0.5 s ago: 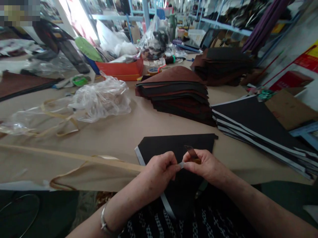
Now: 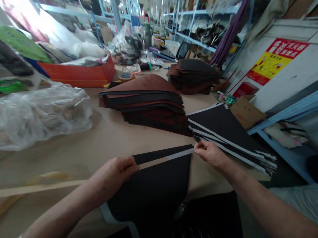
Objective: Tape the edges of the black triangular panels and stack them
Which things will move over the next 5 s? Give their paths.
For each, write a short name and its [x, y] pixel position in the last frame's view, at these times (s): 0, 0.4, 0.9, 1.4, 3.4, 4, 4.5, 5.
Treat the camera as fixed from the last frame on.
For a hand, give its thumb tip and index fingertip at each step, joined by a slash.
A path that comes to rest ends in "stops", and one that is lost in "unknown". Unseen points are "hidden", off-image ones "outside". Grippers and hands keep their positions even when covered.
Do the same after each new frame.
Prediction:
long tape strip with tan backing: [75, 184] [130, 163] [132, 159] [130, 158] [17, 182] outside outside outside
yellow-handled blade: [199, 142] [196, 140] [193, 140] [186, 146] hidden [107, 157] [112, 177] [108, 182]
left hand: [138, 168]/[130, 177] [117, 166]/[108, 176] [117, 163]/[106, 172] [118, 162]/[108, 171] outside [90, 171]/[91, 167] [95, 170]/[89, 168] [94, 177]/[91, 181]
right hand: [194, 151]/[195, 153] [193, 146]/[194, 150] [193, 145]/[193, 148] [192, 147]/[188, 148] unknown

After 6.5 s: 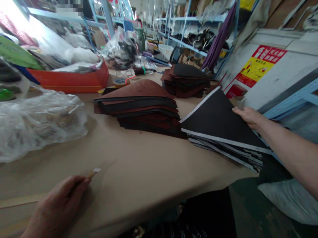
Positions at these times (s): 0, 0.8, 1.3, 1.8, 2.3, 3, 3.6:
black triangular panel: [219, 122] [206, 138] stops
black triangular panel with brown back: [141, 89] [135, 90] [128, 83] [143, 118] [154, 146] [148, 157] [144, 161]
long tape strip with tan backing: [25, 200] outside outside outside outside outside outside
yellow-handled blade: hidden [157, 99] hidden hidden hidden [171, 176] [161, 185]
right hand: [234, 106]/[234, 107] [162, 99]/[161, 98] [154, 61]/[153, 60] unknown

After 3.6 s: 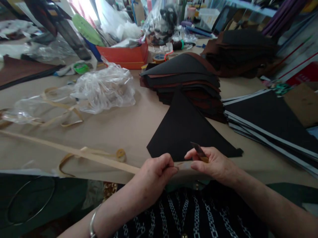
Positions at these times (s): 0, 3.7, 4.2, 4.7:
long tape strip with tan backing: [104, 161] [88, 164] [78, 163] [80, 165]
yellow-handled blade: [200, 153] [159, 150] [163, 165] [163, 174]
right hand: [190, 165]/[187, 161] [152, 147]/[151, 152] [158, 164]/[155, 157] [158, 169]/[153, 154]

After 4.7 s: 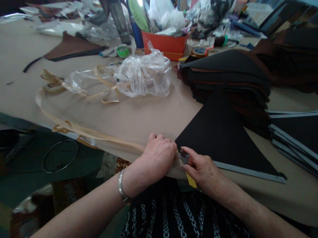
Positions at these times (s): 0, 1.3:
long tape strip with tan backing: [117, 141] [126, 138]
left hand: [173, 153]/[171, 156] [185, 154]/[183, 157]
right hand: [185, 165]/[179, 149] [250, 146]/[241, 138]

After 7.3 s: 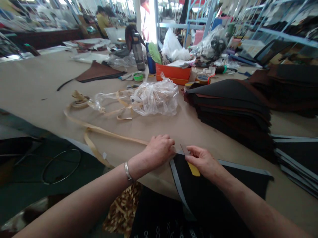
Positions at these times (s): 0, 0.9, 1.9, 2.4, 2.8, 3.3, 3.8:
black triangular panel with brown back: [214, 195] [214, 195] outside outside [317, 162] stops
black triangular panel: [229, 91] [229, 91] [229, 91] [229, 91] [224, 86] [221, 85] [217, 157]
long tape strip with tan backing: [119, 136] [121, 138] [136, 142] [142, 144] [141, 144] [132, 143] [140, 144]
yellow-handled blade: hidden [191, 165] outside outside outside [310, 185] [269, 206]

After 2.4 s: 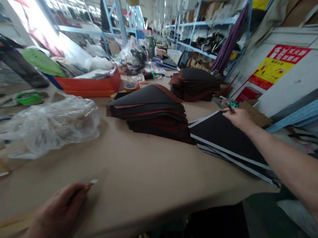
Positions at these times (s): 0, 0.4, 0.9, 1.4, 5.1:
black triangular panel with brown back: [226, 136] [208, 137] stops
black triangular panel: [147, 95] [141, 95] [134, 95] [154, 166] [136, 172]
long tape strip with tan backing: [20, 221] [3, 231] outside outside outside
yellow-handled blade: [231, 109] [222, 129] [210, 156] [196, 188] [193, 167]
left hand: [84, 191]/[85, 191] [86, 192]/[86, 193] [86, 192]/[85, 197] [95, 204]/[92, 212] unknown
right hand: [215, 110]/[213, 108] [162, 104]/[160, 101] [162, 95]/[160, 95] [202, 181]/[191, 176] [188, 177]/[188, 169]

